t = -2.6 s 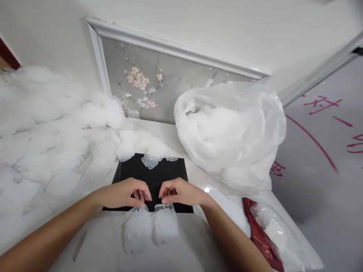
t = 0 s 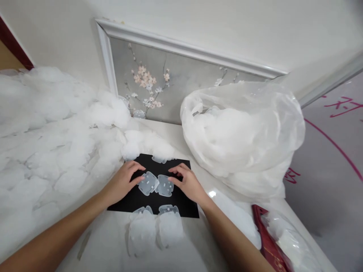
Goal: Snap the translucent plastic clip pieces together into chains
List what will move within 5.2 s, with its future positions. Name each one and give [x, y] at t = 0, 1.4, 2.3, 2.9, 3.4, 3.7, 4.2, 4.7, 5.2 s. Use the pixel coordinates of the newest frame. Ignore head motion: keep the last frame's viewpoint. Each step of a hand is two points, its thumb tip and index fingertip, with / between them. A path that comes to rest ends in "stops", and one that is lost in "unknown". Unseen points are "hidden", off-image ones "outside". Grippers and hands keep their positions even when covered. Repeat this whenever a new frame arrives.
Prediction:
translucent plastic clip piece: [148, 184] [140, 217] hidden hidden hidden hidden hidden hidden hidden
translucent plastic clip piece: [164, 186] [168, 214] hidden hidden hidden hidden hidden hidden hidden
translucent plastic clip piece: hidden [131, 152] [145, 175] [147, 175] [146, 176] [146, 175] [144, 225] stops
translucent plastic clip piece: hidden [158, 169] [167, 177] [167, 177] [172, 171] [172, 171] [169, 215] stops
translucent plastic clip piece: hidden hidden hidden hidden hidden hidden hidden [165, 156] [164, 177]
left hand: [145, 176]/[147, 173] [126, 155]/[133, 154] [139, 161]/[148, 165] [139, 161]/[149, 165] [138, 160]/[148, 164] [137, 160]/[148, 164] [131, 237]/[146, 240] [127, 153]/[134, 146] [129, 152]/[132, 156]
right hand: [168, 177]/[168, 174] [165, 172]/[166, 175] [175, 172]/[174, 169] [175, 172]/[174, 170] [179, 175]/[180, 164] [176, 179]/[178, 163] [170, 214]/[182, 212] [166, 159]/[163, 153] [169, 171]/[168, 171]

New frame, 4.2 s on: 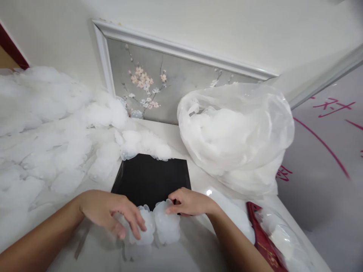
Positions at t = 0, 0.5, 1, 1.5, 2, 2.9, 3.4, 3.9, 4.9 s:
translucent plastic clip piece: hidden [127, 150] [126, 150] [136, 166] [136, 169] [141, 173] [143, 171] [139, 168] [134, 175]
translucent plastic clip piece: hidden [163, 156] [161, 176] [161, 177] [161, 178] [164, 180] [158, 183] [153, 180] [158, 184]
left hand: [128, 235]/[143, 236] [124, 153]/[132, 146] [126, 152]/[129, 156] [139, 162]/[143, 163] [129, 157]/[144, 163] [138, 162]/[147, 166] [153, 179]/[150, 166] [147, 173]/[144, 163] [138, 173]/[140, 160]
right hand: [167, 212]/[178, 210] [163, 158]/[160, 153] [166, 171]/[165, 170] [168, 164]/[162, 169] [169, 166]/[162, 170] [163, 172]/[166, 175] [161, 170]/[164, 176] [187, 176]/[193, 189] [165, 178]/[161, 182]

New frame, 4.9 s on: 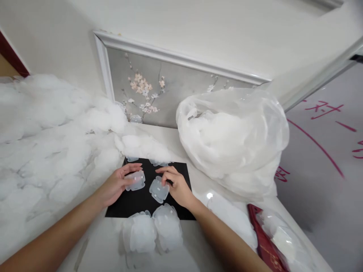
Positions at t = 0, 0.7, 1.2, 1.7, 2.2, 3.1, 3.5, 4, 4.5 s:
translucent plastic clip piece: [135, 181] [139, 216] [139, 231] [139, 231] [139, 231] [139, 231] [139, 231] hidden hidden
translucent plastic clip piece: [159, 189] [167, 218] [166, 221] [166, 221] [166, 221] [166, 221] [166, 221] hidden hidden
translucent plastic clip piece: hidden hidden [133, 157] [143, 179] [142, 179] [144, 177] [139, 182] [140, 225] [139, 233]
translucent plastic clip piece: hidden hidden [158, 160] [160, 176] [161, 176] [161, 174] [162, 182] [167, 220] [168, 222]
left hand: [139, 178]/[140, 165] [143, 212]/[150, 203] [134, 161]/[138, 160] [142, 183]/[141, 187] [138, 183]/[141, 165] [141, 177]/[141, 181] [138, 168]/[143, 172] [144, 223]/[152, 214] [145, 159]/[148, 156]
right hand: [166, 183]/[162, 187] [174, 217]/[171, 218] [159, 163]/[156, 158] [171, 179]/[163, 180] [161, 185]/[164, 170] [163, 181]/[164, 179] [168, 171]/[166, 175] [164, 218]/[167, 209] [163, 164]/[160, 163]

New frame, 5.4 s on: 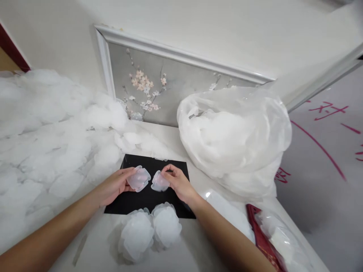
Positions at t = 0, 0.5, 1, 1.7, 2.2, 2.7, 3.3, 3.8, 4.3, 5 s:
translucent plastic clip piece: [139, 178] [136, 181] [140, 180] [144, 188] [144, 197] [138, 229] stops
translucent plastic clip piece: [161, 181] [162, 184] [163, 181] [165, 180] [167, 197] [167, 221] stops
translucent plastic clip piece: hidden hidden hidden hidden hidden [129, 148] [139, 174] [135, 175] [137, 179] [138, 178]
translucent plastic clip piece: hidden hidden hidden hidden hidden [162, 154] [158, 180] [158, 181] [160, 178] [160, 178]
left hand: [139, 169]/[142, 173] [138, 170]/[141, 172] [134, 165]/[142, 166] [140, 180]/[144, 183] [146, 196]/[143, 200] [135, 160]/[137, 156] [135, 184]/[136, 185] [134, 166]/[132, 171] [133, 165]/[142, 167] [135, 174]/[143, 166]
right hand: [162, 171]/[165, 174] [172, 168]/[166, 173] [169, 176]/[170, 172] [171, 174]/[167, 176] [164, 192]/[165, 198] [159, 158]/[159, 150] [162, 187]/[162, 186] [157, 181]/[163, 178] [171, 167]/[164, 171] [173, 165]/[164, 170]

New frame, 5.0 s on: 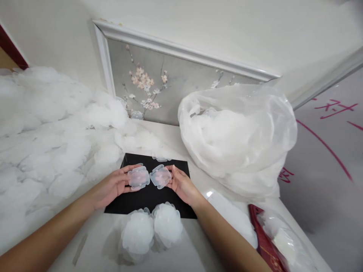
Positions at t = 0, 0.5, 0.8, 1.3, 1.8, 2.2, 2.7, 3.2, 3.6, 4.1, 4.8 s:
translucent plastic clip piece: [138, 178] [142, 198] [142, 198] [140, 202] [137, 230] [137, 230] [137, 230] [137, 230] [137, 230] [137, 230] hidden
translucent plastic clip piece: [161, 177] [160, 180] [160, 179] [162, 185] [166, 218] [166, 218] [166, 218] [166, 218] [166, 218] [166, 218] hidden
translucent plastic clip piece: hidden [139, 170] [139, 170] [139, 170] [138, 172] [136, 176] [133, 176] [135, 175] [136, 176] [138, 179] [140, 232]
translucent plastic clip piece: hidden hidden hidden hidden [162, 158] [161, 157] [160, 178] [160, 178] [164, 176] [163, 182] [168, 221]
left hand: [135, 173]/[143, 165] [137, 175]/[143, 177] [141, 193]/[142, 197] [141, 202]/[137, 205] [136, 174]/[137, 172] [135, 171]/[130, 171] [131, 163]/[137, 164] [128, 161]/[138, 163] [129, 164]/[138, 168] [134, 177]/[139, 157] [150, 183]/[147, 187]
right hand: [173, 165]/[165, 169] [177, 162]/[169, 172] [162, 178]/[161, 177] [161, 187]/[162, 186] [170, 164]/[168, 161] [168, 156]/[166, 157] [166, 173]/[166, 167] [169, 179]/[162, 171] [168, 169]/[167, 171] [168, 174]/[167, 171] [161, 183]/[163, 186]

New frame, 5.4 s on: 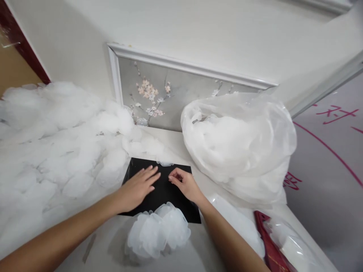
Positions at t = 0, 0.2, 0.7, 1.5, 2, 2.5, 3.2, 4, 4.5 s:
translucent plastic clip piece: hidden hidden hidden hidden [94, 186] [134, 175] [131, 173] [131, 173] [146, 177]
translucent plastic clip piece: [166, 163] [166, 163] [166, 163] [163, 160] [164, 164] [172, 171] [173, 173] [175, 170] [172, 172]
left hand: [148, 187]/[156, 179] [150, 182]/[153, 168] [68, 240]/[76, 243] [124, 219]/[128, 197] [87, 195]/[95, 188] [136, 168]/[136, 171] [162, 171]/[166, 169] [153, 157]/[156, 152] [140, 161]/[152, 163]
right hand: [169, 176]/[170, 180] [169, 178]/[170, 181] [160, 179]/[160, 179] [164, 170]/[161, 161] [161, 162]/[162, 159] [175, 170]/[172, 159] [183, 183]/[168, 171] [182, 166]/[176, 167] [174, 173]/[170, 172]

